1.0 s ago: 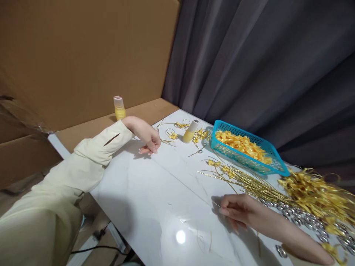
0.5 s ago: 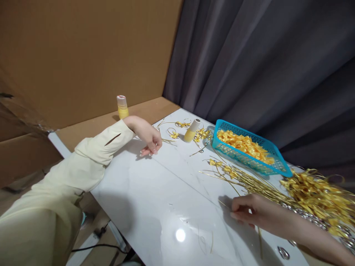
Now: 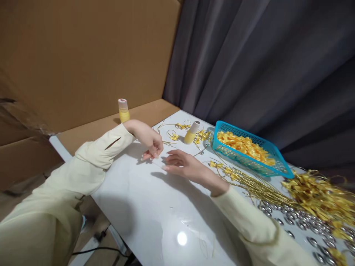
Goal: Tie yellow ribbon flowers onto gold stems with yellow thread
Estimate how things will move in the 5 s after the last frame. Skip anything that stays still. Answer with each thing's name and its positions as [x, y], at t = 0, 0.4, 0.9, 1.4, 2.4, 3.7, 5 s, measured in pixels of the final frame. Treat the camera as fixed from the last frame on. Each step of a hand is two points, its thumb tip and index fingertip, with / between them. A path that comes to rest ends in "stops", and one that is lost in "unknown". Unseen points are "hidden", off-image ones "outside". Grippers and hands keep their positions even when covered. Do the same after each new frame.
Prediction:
thin yellow thread strand: [163, 157] [152, 158] [149, 157] [149, 157] [150, 157] [151, 159] [171, 180]
left hand: [159, 161]/[151, 159] [154, 160]/[147, 157] [146, 154]/[143, 153] [143, 152]/[145, 152] [150, 146]/[148, 147] [150, 156]/[146, 159] [163, 151]/[149, 151]
right hand: [163, 169]/[166, 158] [152, 161]/[157, 171] [151, 161]/[149, 171] [151, 162]/[149, 172] [150, 163]/[150, 173] [151, 163]/[150, 173] [189, 196]/[196, 199]

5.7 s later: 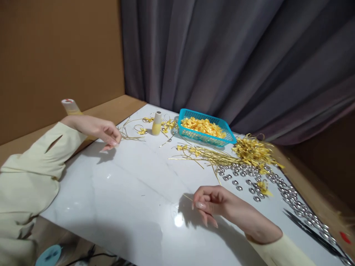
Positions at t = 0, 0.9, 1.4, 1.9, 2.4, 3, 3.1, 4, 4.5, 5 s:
yellow thread spool with red-marked white top: [71, 108] [77, 117] [125, 132] [185, 151] stops
thin yellow thread strand: [186, 196] [221, 205] [272, 236] [296, 251] [300, 230] [280, 225] [278, 222] [273, 229] [271, 228] [278, 229]
left hand: [123, 147]/[106, 151] [87, 111]/[73, 103] unknown
right hand: [194, 203]/[199, 211] [231, 208]/[218, 212] [290, 245]/[263, 242] [314, 260]/[295, 262] [318, 239]/[304, 239] [297, 227]/[280, 223] [294, 226]/[276, 221] [281, 236]/[267, 224] [284, 242]/[259, 210] [295, 244]/[276, 232]

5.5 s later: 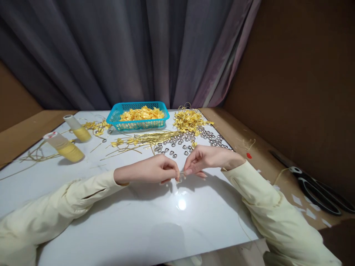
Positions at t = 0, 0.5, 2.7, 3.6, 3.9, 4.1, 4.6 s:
thin yellow thread strand: [182, 173] [171, 173] [153, 163] [196, 175] [189, 168] [182, 170] [165, 171]
left hand: [175, 176]/[177, 185] [152, 177]/[151, 185] unknown
right hand: [187, 175]/[186, 178] [191, 167]/[189, 171] [197, 162]/[196, 168] [203, 174]/[200, 179] [209, 174]/[209, 180] [212, 174]/[212, 181] [210, 178]/[211, 184]

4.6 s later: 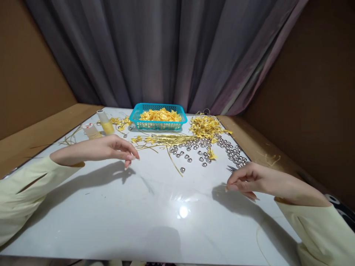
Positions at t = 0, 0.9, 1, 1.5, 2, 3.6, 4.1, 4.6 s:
thin yellow thread strand: [183, 174] [230, 186] [235, 186] [219, 182] [195, 179] [149, 182] [150, 182] [144, 177]
left hand: [133, 158]/[136, 161] [255, 205]/[233, 204] [257, 205]/[230, 200] [211, 177]/[190, 179] [163, 172]/[149, 178] [139, 178]/[136, 184] stops
right hand: [229, 189]/[228, 195] [228, 185]/[231, 195] [231, 187]/[234, 195] [233, 192]/[235, 199] [230, 187]/[237, 197] unknown

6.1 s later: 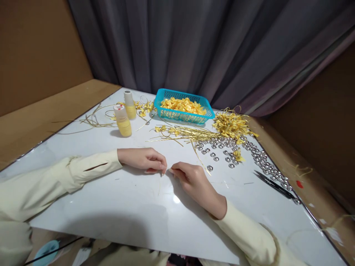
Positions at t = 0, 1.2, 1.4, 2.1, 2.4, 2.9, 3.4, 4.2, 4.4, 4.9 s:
black thread snips: [275, 185] [264, 174] [263, 172] [235, 191] [185, 184] [172, 176] [173, 174] [168, 173] [168, 171] [167, 170]

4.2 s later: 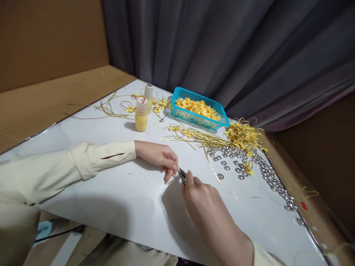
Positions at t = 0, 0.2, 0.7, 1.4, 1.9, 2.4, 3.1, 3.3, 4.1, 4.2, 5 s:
black thread snips: [183, 175] [183, 173] [181, 172] [181, 169] [182, 169] [187, 173] [184, 166] [183, 166] [181, 164] [181, 164] [204, 171]
thin yellow thread strand: [177, 173] [177, 172] [177, 171] [178, 170] [178, 170] [178, 170] [180, 163] [179, 163] [178, 163] [178, 163] hidden
left hand: [181, 173]/[175, 177] [183, 173]/[174, 176] [183, 172]/[173, 173] [183, 170]/[174, 170] [183, 168]/[175, 168] [183, 170]/[175, 170] [178, 164]/[179, 166] [177, 162]/[177, 164] [177, 164]/[176, 166] [178, 164]/[176, 166] [162, 157]/[162, 154]
right hand: [194, 192]/[186, 187] [195, 195]/[185, 178] [194, 196]/[182, 176] [195, 193]/[183, 171] [196, 192]/[184, 174] [200, 195]/[189, 181] [194, 182]/[186, 177] [195, 182]/[186, 176] [183, 174]/[183, 170] [184, 175]/[183, 170] [203, 173]/[201, 167]

